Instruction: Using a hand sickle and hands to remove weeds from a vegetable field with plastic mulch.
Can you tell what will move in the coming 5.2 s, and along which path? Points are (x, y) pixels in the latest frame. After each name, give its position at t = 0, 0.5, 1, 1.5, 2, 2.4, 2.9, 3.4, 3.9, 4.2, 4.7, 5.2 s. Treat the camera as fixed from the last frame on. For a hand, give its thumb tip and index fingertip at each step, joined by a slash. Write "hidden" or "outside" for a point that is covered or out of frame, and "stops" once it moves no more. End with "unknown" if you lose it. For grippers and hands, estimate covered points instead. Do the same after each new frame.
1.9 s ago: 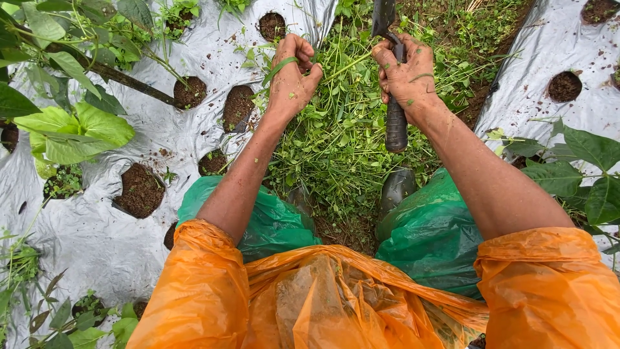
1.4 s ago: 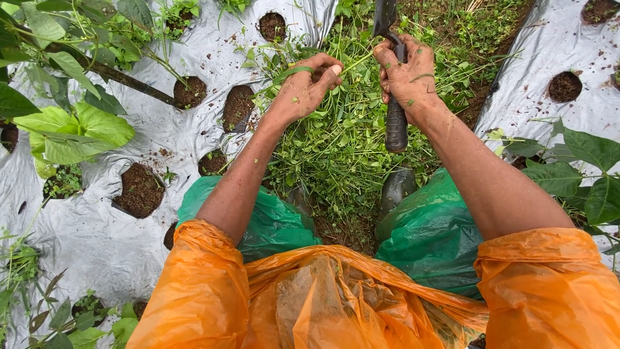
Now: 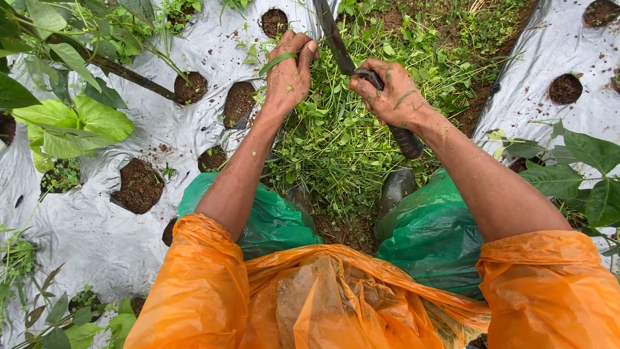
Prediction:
dark-handled hand sickle: (360, 74) (361, 70) (364, 70) (385, 53) (389, 46) (386, 53) (365, 71) (365, 71) (365, 74) (390, 45) (381, 50) (379, 50)
thin green grass stem: (320, 42) (321, 41) (321, 40) (337, 41) (353, 61) (340, 42) (327, 41) (327, 42) (327, 47) (352, 51) (354, 57) (353, 57)
left hand: (312, 44)/(314, 57) (313, 42)/(311, 70) (312, 43)/(304, 73) (322, 44)/(310, 78) (343, 63)/(338, 74) (328, 48)/(325, 51) (322, 43)/(320, 51) (323, 44)/(322, 50) (323, 50)/(320, 63) (334, 57)/(331, 66) (343, 60)/(338, 66) (343, 60)/(337, 66)
right hand: (351, 81)/(358, 88) (350, 80)/(358, 86) (351, 77)/(360, 85) (364, 52)/(369, 49) (366, 46)/(375, 50) (367, 55)/(377, 60) (350, 75)/(363, 81) (350, 76)/(364, 82) (351, 76)/(364, 85) (370, 43)/(380, 38) (358, 56)/(372, 51) (360, 59)/(374, 53)

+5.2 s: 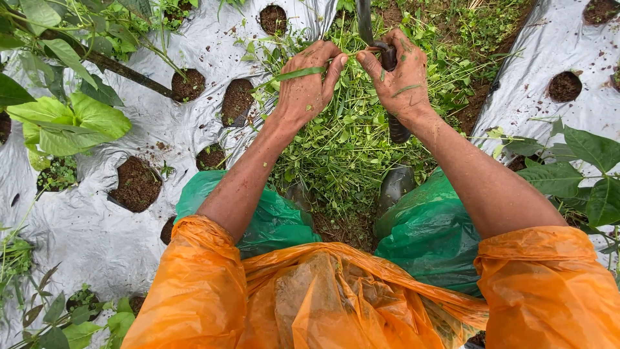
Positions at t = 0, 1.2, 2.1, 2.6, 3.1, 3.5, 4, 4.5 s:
dark-handled hand sickle: (380, 47) (393, 44) (362, 69) (362, 71) (363, 69) (362, 71) (365, 69) (383, 48)
thin green grass stem: (353, 53) (356, 56) (323, 37) (323, 39) (325, 40) (323, 46) (327, 46) (348, 55)
left hand: (343, 57)/(337, 63) (345, 58)/(348, 67) (315, 40)/(313, 50) (317, 42)/(314, 47) (320, 44)/(317, 54) (320, 51)/(319, 59) (323, 50)/(323, 72) (336, 59)/(332, 87)
right hand: (360, 55)/(374, 50) (365, 54)/(374, 56) (350, 73)/(364, 79) (349, 76)/(362, 83) (350, 73)/(365, 81) (349, 74)/(365, 83) (353, 74)/(367, 81) (364, 49)/(372, 34)

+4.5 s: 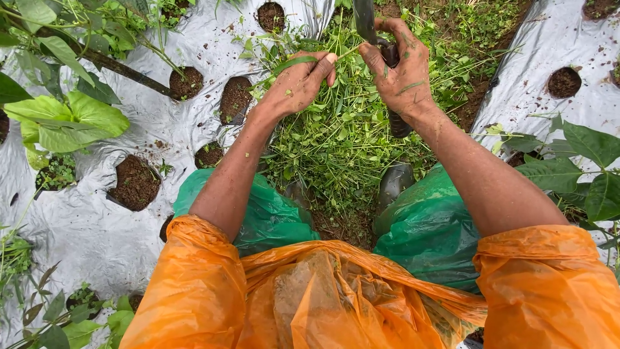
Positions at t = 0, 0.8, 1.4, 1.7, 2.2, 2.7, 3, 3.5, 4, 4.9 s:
dark-handled hand sickle: (381, 45) (363, 62) (360, 67) (362, 69) (377, 46) (378, 45) (374, 47) (387, 45) stops
thin green grass stem: (346, 52) (322, 35) (322, 37) (322, 40) (345, 50) stops
left hand: (333, 56)/(330, 84) (317, 41)/(317, 54) (318, 43)/(319, 49) (318, 47)/(318, 51) (332, 56)/(328, 62) (342, 59)/(339, 69) (342, 51)/(341, 69) (342, 53)/(344, 59) (340, 59)/(342, 51) (338, 60)/(334, 48)
right hand: (361, 46)/(370, 30) (349, 69)/(361, 67) (347, 74)/(360, 73) (348, 74)/(362, 76) (358, 51)/(367, 38) (358, 52)/(374, 44) (356, 52)/(368, 48) (363, 46)/(369, 45) (363, 45)/(366, 52) (363, 45)/(365, 56)

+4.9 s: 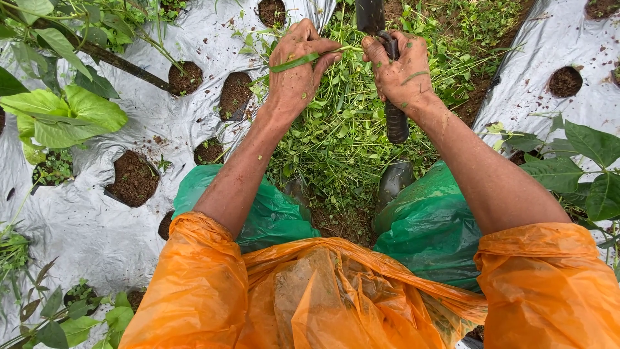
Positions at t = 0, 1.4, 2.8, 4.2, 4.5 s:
dark-handled hand sickle: (386, 41) (386, 43) (393, 38) (358, 67) (359, 68)
thin green grass stem: (350, 47) (345, 52) (337, 30) (321, 34) (322, 34)
left hand: (339, 55)/(335, 44) (348, 55)/(331, 55) (324, 36)/(324, 44) (315, 40)/(315, 54) (318, 43)/(317, 56)
right hand: (365, 41)/(367, 52) (361, 47)/(368, 46) (368, 43)/(376, 39) (341, 72)/(356, 76) (343, 73)/(355, 76)

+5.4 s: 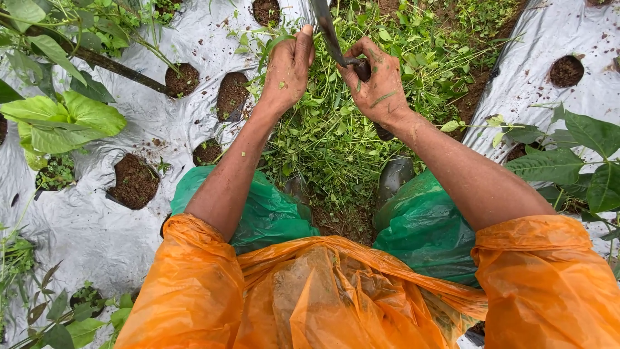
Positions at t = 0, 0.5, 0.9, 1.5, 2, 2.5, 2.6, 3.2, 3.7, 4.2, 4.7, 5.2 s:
dark-handled hand sickle: (352, 62) (364, 48) (368, 41) (353, 57) (354, 59) (364, 47) (363, 47) (360, 48) (367, 43) (389, 38) (386, 38) (377, 43)
thin green grass stem: (314, 29) (331, 51) (338, 41) (321, 32) (320, 32) (337, 45) (336, 44) (339, 44) (339, 40) (351, 42) (354, 48) (350, 48)
left hand: (307, 33)/(309, 65) (322, 40)/(320, 72) (327, 44)/(322, 52) (313, 35)/(311, 40) (314, 37)/(311, 43) (320, 47)/(323, 50) (321, 47)/(324, 47) (335, 51)/(329, 58) (328, 39)/(331, 42) (338, 42)/(337, 41) (347, 54)/(344, 42) (349, 57)/(350, 44)
right hand: (340, 62)/(351, 65) (344, 47)/(355, 53) (353, 41)/(361, 32) (336, 60)/(350, 63) (338, 62)/(348, 63) (347, 44)/(353, 29) (346, 46)/(351, 36) (344, 50)/(357, 60) (344, 48)/(355, 53) (364, 36)/(365, 47) (364, 40)/(371, 43) (355, 45)/(360, 45)

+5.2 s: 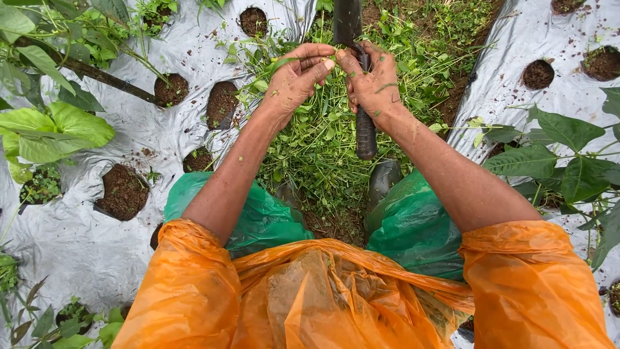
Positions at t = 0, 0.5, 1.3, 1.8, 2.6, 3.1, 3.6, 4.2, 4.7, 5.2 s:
dark-handled hand sickle: (358, 51) (355, 54) (348, 59) stops
left hand: (332, 64)/(333, 52) (329, 61)/(332, 56) (321, 54)/(321, 56) (323, 52)/(321, 50) (328, 58)/(328, 50) (329, 60)/(324, 56) (327, 57)/(326, 54) (326, 57)/(327, 54) (327, 58)/(326, 55) (323, 54)/(318, 50)
right hand: (337, 54)/(343, 53) (334, 56)/(338, 59) (329, 60)/(335, 68) (332, 59)/(338, 64) (332, 62)/(340, 62) (332, 62)/(340, 62) (331, 63)/(340, 63) (331, 63)/(338, 64) stops

